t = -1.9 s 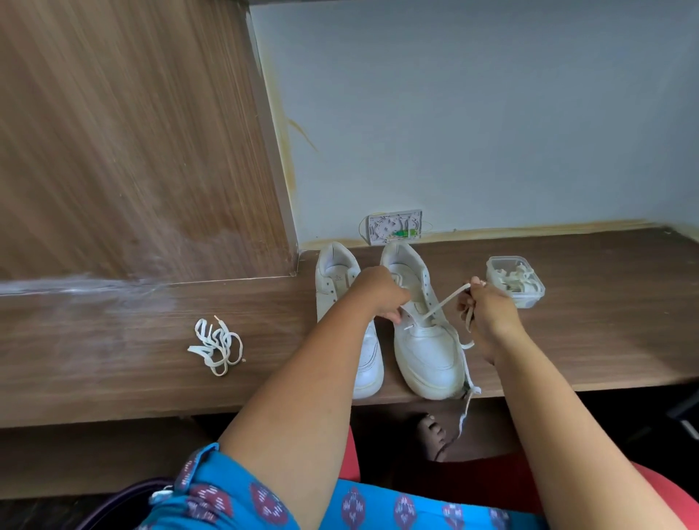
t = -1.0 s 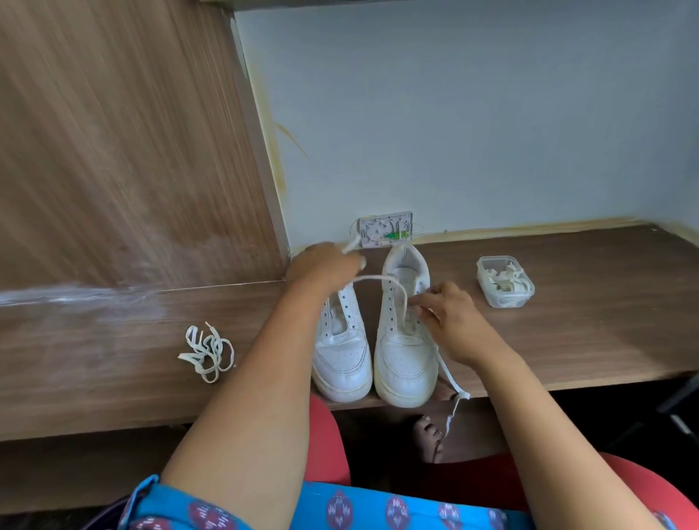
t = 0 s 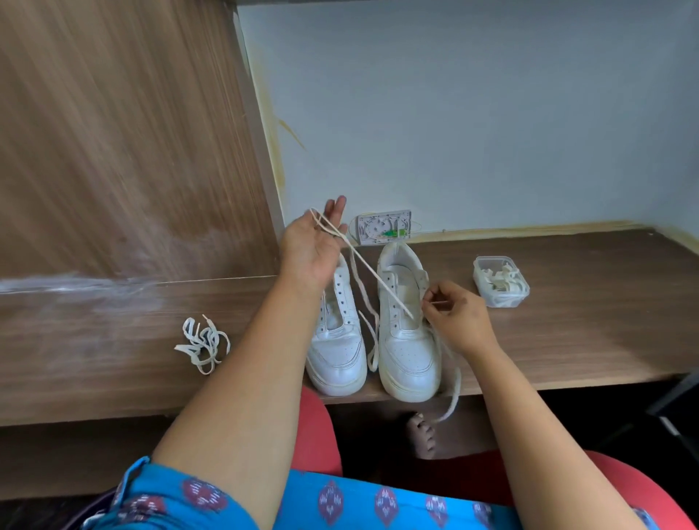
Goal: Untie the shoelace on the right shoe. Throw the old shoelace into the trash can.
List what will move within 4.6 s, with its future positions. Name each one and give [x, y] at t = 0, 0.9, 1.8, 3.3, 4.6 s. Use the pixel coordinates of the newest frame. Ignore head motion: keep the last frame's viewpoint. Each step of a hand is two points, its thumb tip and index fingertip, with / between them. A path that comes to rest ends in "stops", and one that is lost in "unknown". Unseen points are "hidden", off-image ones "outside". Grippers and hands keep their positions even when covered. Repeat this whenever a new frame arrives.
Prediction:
old white shoelace: [352, 246] [368, 250] [393, 279] [339, 268] [107, 347]
old white shoelace: [203, 344] [203, 344] [203, 344] [203, 344] [166, 338]
left hand: [319, 212]/[323, 210] [362, 230]/[366, 232] [397, 283]/[382, 291] [350, 203]/[337, 233] [201, 366]/[164, 316]
right hand: [427, 304]/[428, 307] [425, 303]/[426, 305] [424, 305]/[425, 304] [404, 265]/[395, 278] [195, 355]/[220, 306]

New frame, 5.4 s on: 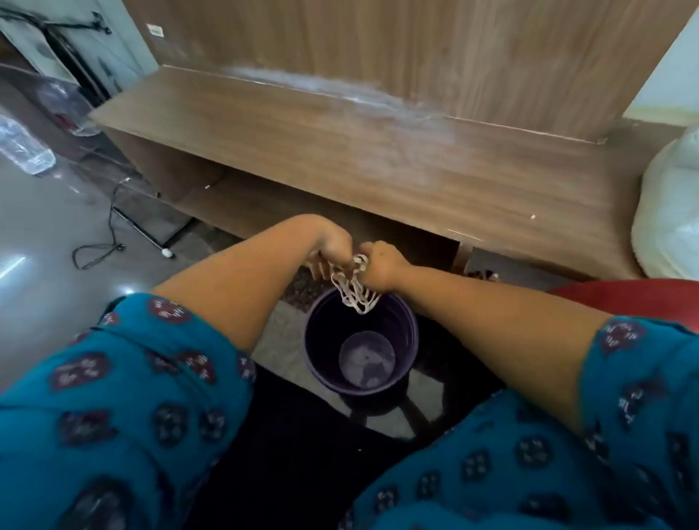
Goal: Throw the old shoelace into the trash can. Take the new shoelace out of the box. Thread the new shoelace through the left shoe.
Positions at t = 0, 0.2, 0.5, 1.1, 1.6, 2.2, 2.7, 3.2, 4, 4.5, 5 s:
old white shoelace: [354, 286] [368, 346] [368, 346] hidden hidden hidden hidden hidden hidden hidden hidden
old white shoelace: [356, 291] [365, 350] [365, 350] hidden hidden hidden hidden hidden hidden hidden hidden
new white shoelace: outside outside outside outside outside outside outside outside outside [634, 196] [593, 176]
left hand: [348, 277]/[345, 275] [348, 282]/[341, 279] [399, 212]/[394, 216] outside outside outside unknown
right hand: [347, 272]/[357, 261] [360, 296]/[361, 269] [398, 218]/[399, 208] outside outside outside outside unknown

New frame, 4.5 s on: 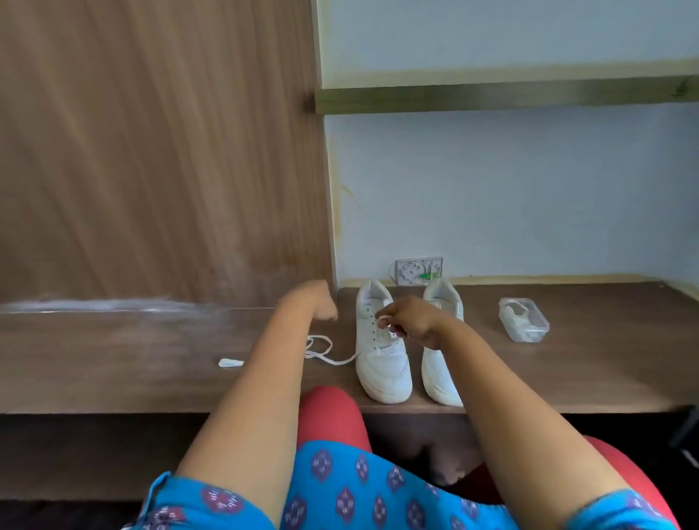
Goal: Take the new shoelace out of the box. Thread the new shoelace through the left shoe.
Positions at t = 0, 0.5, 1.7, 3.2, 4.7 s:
new white shoelace: [319, 349] [297, 339] [308, 340] [312, 340] [323, 353]
left hand: [334, 314]/[323, 293] [401, 290]/[396, 313] [377, 332]/[380, 335] [395, 339]/[390, 339] [384, 343]/[385, 342]
right hand: [394, 321]/[381, 325] [391, 306]/[397, 308] [399, 333]/[406, 335] [395, 330]/[400, 336] [429, 272]/[427, 287]

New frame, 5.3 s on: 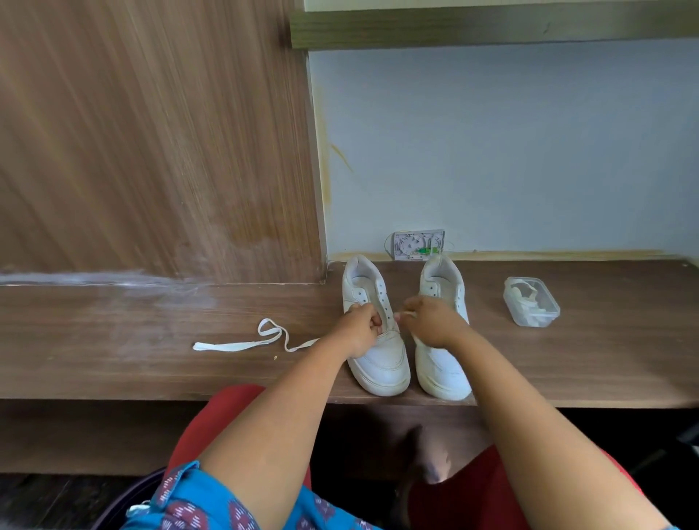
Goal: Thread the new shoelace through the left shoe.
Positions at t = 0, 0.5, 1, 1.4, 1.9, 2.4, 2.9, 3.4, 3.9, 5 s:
new white shoelace: [284, 337] [378, 330] [408, 334] [404, 359] [491, 374] [437, 383] [411, 374] [414, 359] [419, 329] [414, 338]
white sneaker: [376, 330] [376, 398] stops
left hand: [374, 326]/[377, 324] [352, 316]/[340, 322] [362, 94]/[369, 102] unknown
right hand: [396, 314]/[406, 328] [448, 240]/[453, 252] [533, 24]/[493, 59] unknown

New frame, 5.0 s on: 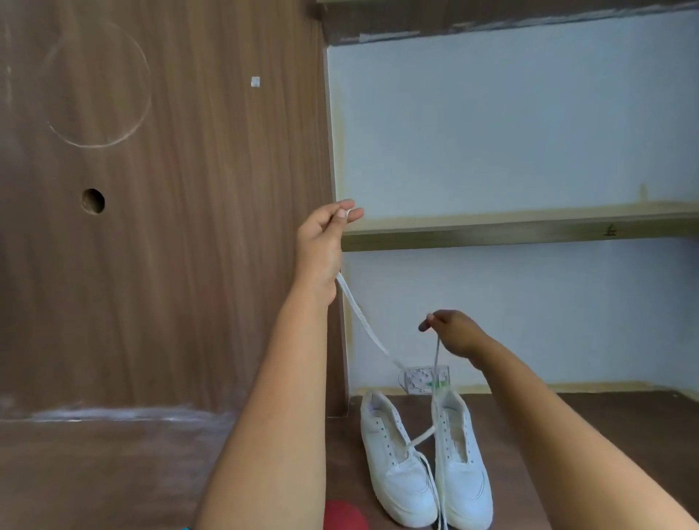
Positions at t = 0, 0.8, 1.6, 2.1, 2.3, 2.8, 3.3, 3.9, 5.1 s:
new white shoelace: [421, 439] [425, 285] [428, 268] [432, 423] [421, 483] [421, 523] [419, 527] [410, 519] [401, 502]
left hand: [344, 213]/[354, 208] [421, 58]/[412, 41] [443, 63]/[442, 56] [426, 210]/[429, 211] [411, 303]/[411, 305] [383, 434]/[375, 435] [380, 451]/[375, 460] [380, 448]/[373, 462] [356, 457]/[359, 465]
right hand: [431, 313]/[422, 330] [443, 74]/[460, 65] [446, 47]/[450, 46] [437, 198]/[444, 199] [434, 267]/[445, 255] [406, 420]/[397, 435] [393, 456]/[388, 458] [383, 461]/[384, 460] [389, 466]/[386, 455]

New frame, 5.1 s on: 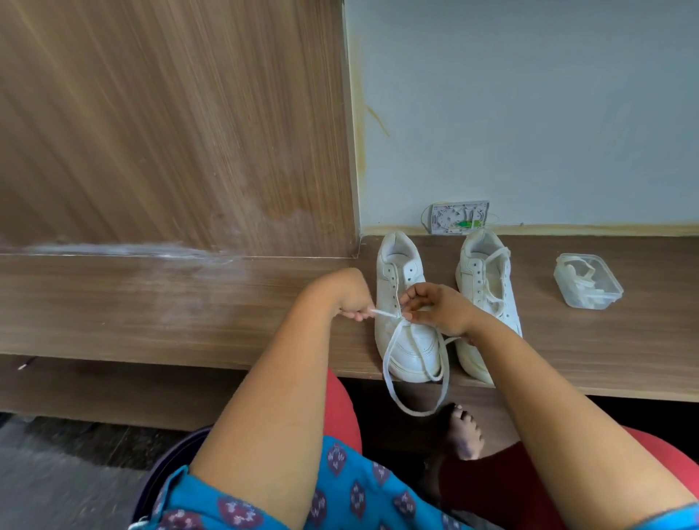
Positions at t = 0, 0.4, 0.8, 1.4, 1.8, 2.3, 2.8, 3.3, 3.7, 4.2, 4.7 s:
new white shoelace: [415, 355] [413, 348] [413, 341] [402, 323] [380, 315] [377, 318] [374, 341] [375, 327] [372, 331] [370, 322] [359, 294]
white sneaker: [404, 309] [402, 309] [403, 308] [404, 310] [390, 305] stops
left hand: [365, 310]/[368, 318] [395, 323]/[371, 317] [323, 237]/[321, 246] [364, 262]/[367, 266] [368, 271]/[366, 284] [363, 330]/[351, 337] [367, 324]/[366, 336] [381, 312]/[372, 317] [371, 292]/[369, 296] [367, 307]/[351, 301] [344, 277]/[347, 281]
right hand: [404, 319]/[401, 308] [402, 316]/[401, 309] [405, 317]/[403, 308] [406, 317]/[403, 305] [398, 318]/[396, 305] [398, 367]/[406, 369] [398, 328]/[392, 340] [373, 378]/[402, 328] [375, 373]/[397, 332] stops

